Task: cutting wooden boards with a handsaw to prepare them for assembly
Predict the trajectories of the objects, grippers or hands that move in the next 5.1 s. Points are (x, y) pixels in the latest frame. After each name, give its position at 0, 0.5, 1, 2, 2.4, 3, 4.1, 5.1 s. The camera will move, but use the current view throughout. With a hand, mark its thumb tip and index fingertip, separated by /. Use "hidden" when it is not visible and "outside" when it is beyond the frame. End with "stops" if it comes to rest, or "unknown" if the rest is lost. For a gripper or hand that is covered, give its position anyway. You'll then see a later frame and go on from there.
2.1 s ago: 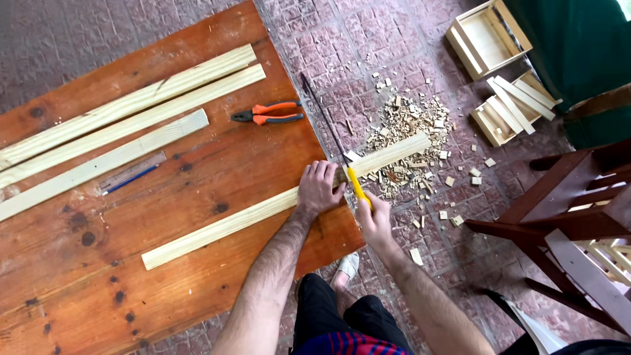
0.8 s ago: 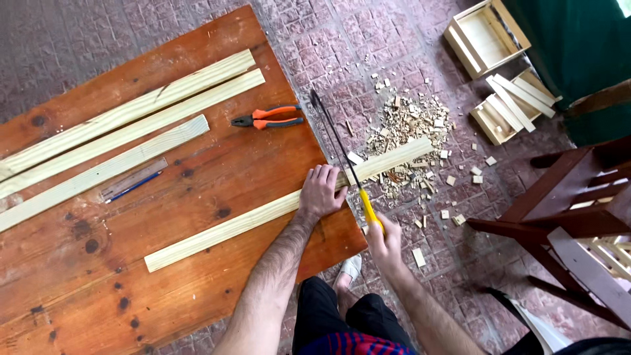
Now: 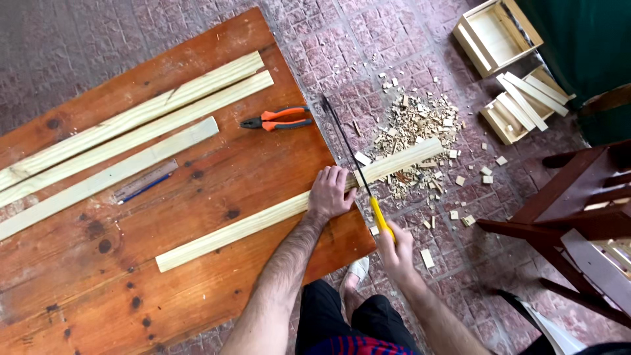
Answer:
hacksaw with yellow handle: (364, 180) (359, 164) (361, 164) (368, 178) (362, 168) (366, 175) stops
right hand: (382, 231)/(377, 247) (376, 212)/(371, 229) (378, 211)/(373, 229) (386, 226)/(380, 247) (378, 215)/(375, 233) (386, 221)/(382, 241) (386, 225)/(382, 245) (391, 223)/(387, 244)

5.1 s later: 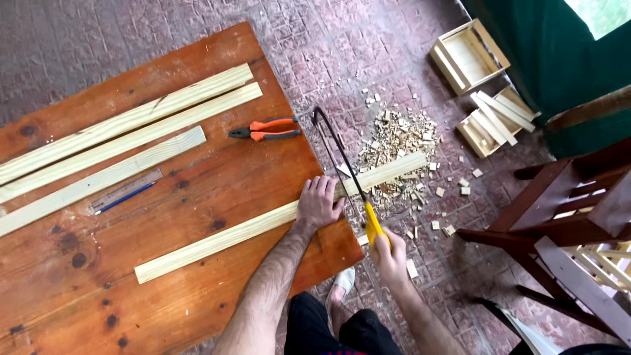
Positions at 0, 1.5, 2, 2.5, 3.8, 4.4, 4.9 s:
hacksaw with yellow handle: (358, 186) (349, 171) (347, 164) (380, 192) (404, 191) (365, 194) (354, 198)
right hand: (379, 232)/(375, 253) (368, 214)/(364, 232) (368, 205)/(365, 225) (410, 247)/(403, 263) (433, 250)/(425, 270) (388, 243)/(385, 263) (375, 245)/(372, 259)

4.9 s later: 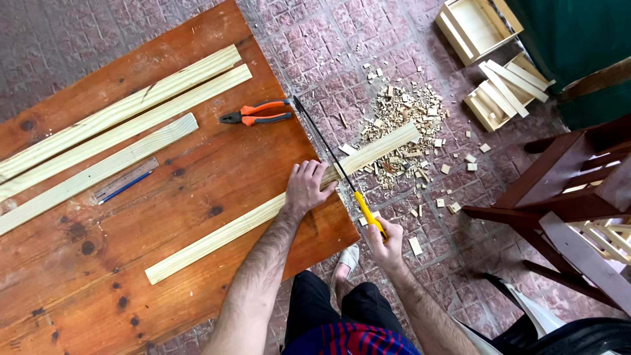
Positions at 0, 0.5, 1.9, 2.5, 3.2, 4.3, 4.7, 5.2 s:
hacksaw with yellow handle: (347, 178) (343, 182) (337, 153) (335, 155) (352, 191) (346, 168) (356, 184) (345, 177)
right hand: (370, 225)/(367, 239) (369, 228)/(370, 249) (358, 196)/(359, 220) (358, 196)/(358, 221) (373, 233)/(372, 258) (364, 210)/(363, 235) (378, 224)/(375, 251) (364, 218)/(362, 242)

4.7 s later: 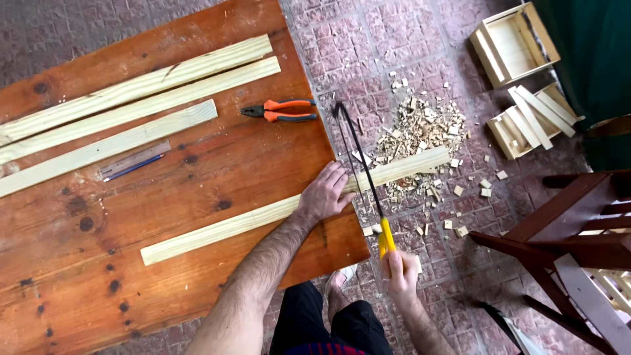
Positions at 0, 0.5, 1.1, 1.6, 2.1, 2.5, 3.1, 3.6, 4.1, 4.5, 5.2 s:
hacksaw with yellow handle: (378, 201) (367, 193) (411, 200) (389, 191) (378, 192) (382, 203) (375, 174) (369, 170) (378, 190) (379, 194) (385, 191)
left hand: (356, 196)/(346, 177) (356, 192)/(346, 171) (358, 190)/(348, 171) (364, 203)/(351, 179) (363, 201)/(349, 181) (363, 202)/(349, 182) (362, 201)/(348, 184) (362, 201)/(349, 182) (363, 201)/(351, 177) (366, 201)/(351, 178) (369, 205)/(352, 183)
right hand: (395, 248)/(388, 275) (382, 240)/(375, 263) (430, 265)/(424, 278) (408, 252)/(401, 266) (399, 246)/(393, 267) (403, 256)/(397, 278) (395, 224)/(390, 249) (388, 218)/(383, 243) (388, 255)/(391, 254) (395, 257)/(402, 262) (404, 255)/(405, 266)

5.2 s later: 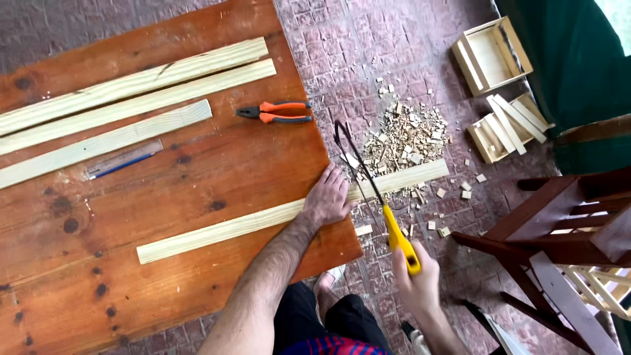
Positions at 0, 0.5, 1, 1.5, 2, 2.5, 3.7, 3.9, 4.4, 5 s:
hacksaw with yellow handle: (378, 192) (361, 172) (370, 181) (372, 187) (374, 190) (381, 215) (371, 180) (375, 203) (366, 172) (379, 211)
right hand: (397, 253)/(397, 263) (372, 223)/(379, 233) (385, 233)/(382, 243) (385, 246)/(384, 256) (387, 248)/(381, 261) (395, 271)/(389, 279) (381, 232)/(377, 248) (386, 240)/(378, 255) (376, 223)/(373, 235) (387, 260)/(383, 270)

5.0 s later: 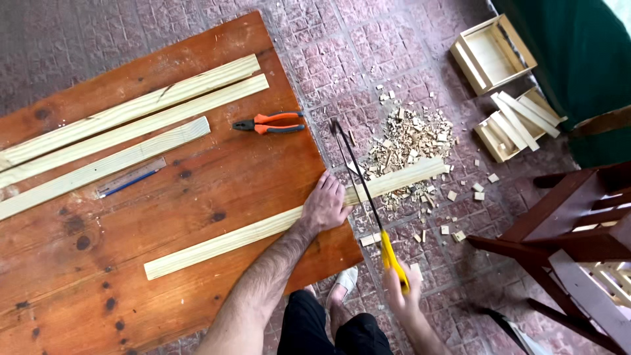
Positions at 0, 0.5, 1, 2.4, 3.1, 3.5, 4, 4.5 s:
hacksaw with yellow handle: (376, 214) (374, 211) (368, 193) (362, 170) (379, 225) (380, 222) (380, 217) (380, 215)
right hand: (386, 263)/(383, 274) (388, 260)/(383, 280) (383, 245)/(379, 263) (380, 227)/(376, 246) (397, 275)/(393, 284) (396, 269)/(396, 279) (398, 264)/(391, 274) (395, 268)/(388, 274)

